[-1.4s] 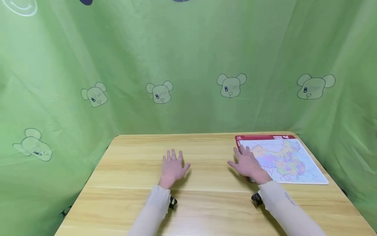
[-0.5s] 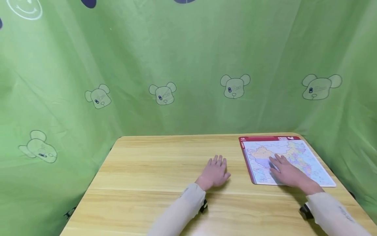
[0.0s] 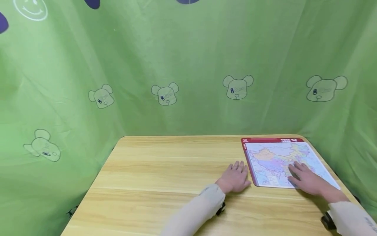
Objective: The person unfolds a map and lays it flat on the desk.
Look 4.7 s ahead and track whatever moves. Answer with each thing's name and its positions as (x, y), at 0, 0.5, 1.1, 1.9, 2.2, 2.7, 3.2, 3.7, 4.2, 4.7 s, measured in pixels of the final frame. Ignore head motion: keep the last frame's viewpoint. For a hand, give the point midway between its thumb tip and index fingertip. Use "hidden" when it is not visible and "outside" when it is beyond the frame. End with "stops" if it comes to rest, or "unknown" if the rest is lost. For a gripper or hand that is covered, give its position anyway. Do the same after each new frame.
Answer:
folded map with red border: (285, 162) (285, 162) (285, 163) (274, 163) (270, 163) (264, 163) (260, 164) (254, 165) (248, 165) (242, 166)
left hand: (258, 173) (269, 177) (269, 178) unknown
right hand: (296, 170) (305, 175) unknown

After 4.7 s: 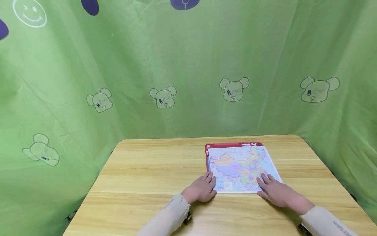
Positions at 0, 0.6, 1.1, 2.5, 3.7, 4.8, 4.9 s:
folded map with red border: (240, 167) (234, 167) (229, 167) (217, 166) (209, 166) stops
left hand: (226, 183) (219, 183) (214, 183) (201, 182) (193, 181) (189, 179) (190, 179)
right hand: (265, 185) (258, 185) (253, 184) (240, 183) unknown

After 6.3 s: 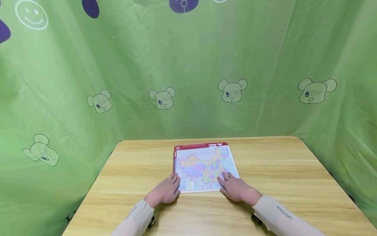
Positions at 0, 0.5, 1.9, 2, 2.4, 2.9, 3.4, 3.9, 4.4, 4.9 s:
right hand: (227, 182) (229, 181) (231, 179) (231, 179) (232, 178) (233, 176) (233, 174) (232, 173) stops

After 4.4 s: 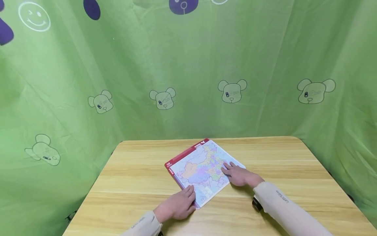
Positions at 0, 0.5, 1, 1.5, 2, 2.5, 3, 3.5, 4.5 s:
right hand: (232, 171) (233, 170) (233, 169) (233, 169) (233, 176) (231, 183) (227, 190) (226, 191) (228, 189)

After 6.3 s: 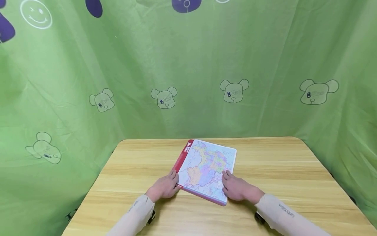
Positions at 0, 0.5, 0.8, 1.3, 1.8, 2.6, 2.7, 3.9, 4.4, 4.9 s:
left hand: (189, 179) (190, 180) (190, 181) (191, 182) (191, 183) (192, 184) stops

